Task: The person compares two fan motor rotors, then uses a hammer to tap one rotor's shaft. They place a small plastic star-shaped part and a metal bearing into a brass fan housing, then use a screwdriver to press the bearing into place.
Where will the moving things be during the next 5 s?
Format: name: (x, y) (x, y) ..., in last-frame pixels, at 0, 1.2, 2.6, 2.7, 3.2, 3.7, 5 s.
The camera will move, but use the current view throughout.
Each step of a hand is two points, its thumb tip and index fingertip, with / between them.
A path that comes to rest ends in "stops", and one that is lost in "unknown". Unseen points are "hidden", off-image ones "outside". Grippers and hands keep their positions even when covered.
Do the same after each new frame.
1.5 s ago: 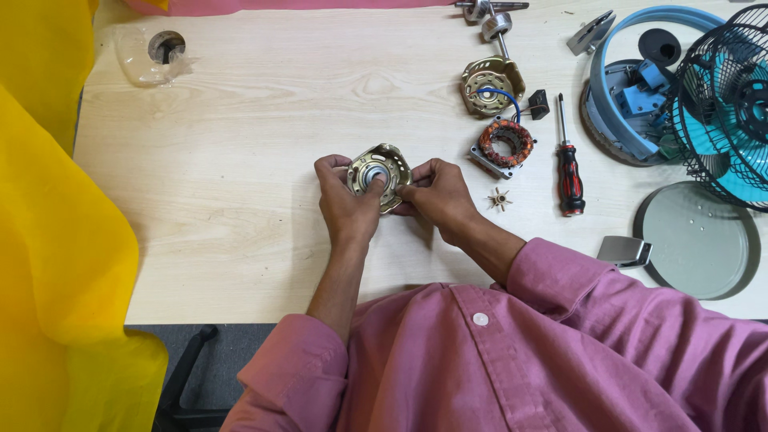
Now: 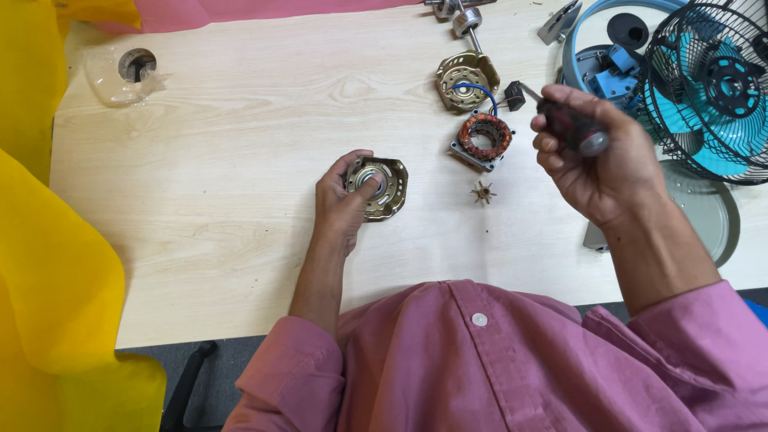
red and black screwdriver: (564, 120) (446, 133) (423, 133) (447, 115) (420, 103) (421, 109) (470, 113)
left hand: (383, 178)/(374, 156) (382, 180)/(363, 156) (381, 186)/(364, 164) (381, 188)/(364, 165) (378, 183)/(358, 162) (375, 181)/(355, 161) (388, 194)/(367, 164)
right hand: (576, 97)/(547, 97) (420, 140)/(417, 136) (399, 140)/(401, 139) (417, 118)/(414, 124) (393, 117)/(400, 120) (389, 118)/(395, 122) (454, 106)/(444, 123)

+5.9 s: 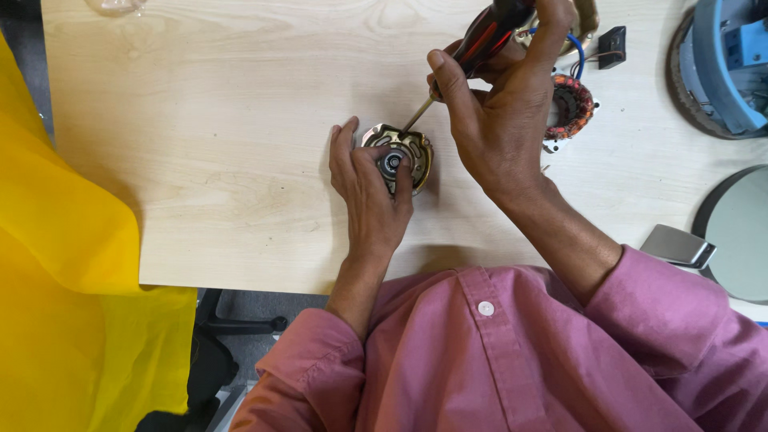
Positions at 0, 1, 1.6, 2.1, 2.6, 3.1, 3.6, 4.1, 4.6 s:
brass motor housing: (396, 160) (399, 166) (397, 164) (401, 166) (398, 171) (402, 169) stops
red and black screwdriver: (468, 58) (455, 59) (468, 34) (460, 58) (443, 75) (488, 62) (458, 70) (445, 61) (512, 58)
left hand: (405, 164)/(384, 151) (408, 168)/(386, 150) (405, 172)/(386, 151) (406, 171)/(386, 153) (405, 176)/(387, 157) (412, 173)/(389, 152) stops
right hand: (442, 58)/(523, 4) (433, 64)/outside (441, 43)/outside (437, 55)/outside (451, 53)/outside (477, 61)/(561, 0) (440, 68)/(503, 11) (426, 70)/outside (491, 24)/outside

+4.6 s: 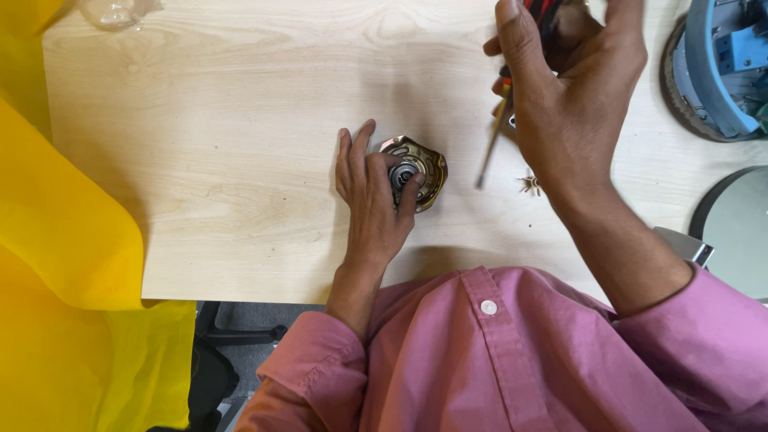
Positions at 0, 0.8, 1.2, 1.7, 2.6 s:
brass motor housing: (410, 173) (415, 173) (415, 175) (409, 169) (393, 167)
red and black screwdriver: (518, 66) (517, 165) (526, 169) (525, 170) (456, 192)
left hand: (420, 177)/(399, 163) (424, 192)/(412, 170) (419, 182)/(418, 173) (413, 169)/(403, 173) (395, 185)/(391, 172)
right hand: (498, 32)/outside (495, 139)/(492, 134) (507, 135)/(497, 134) (506, 135)/(496, 138) (433, 193)/(436, 141)

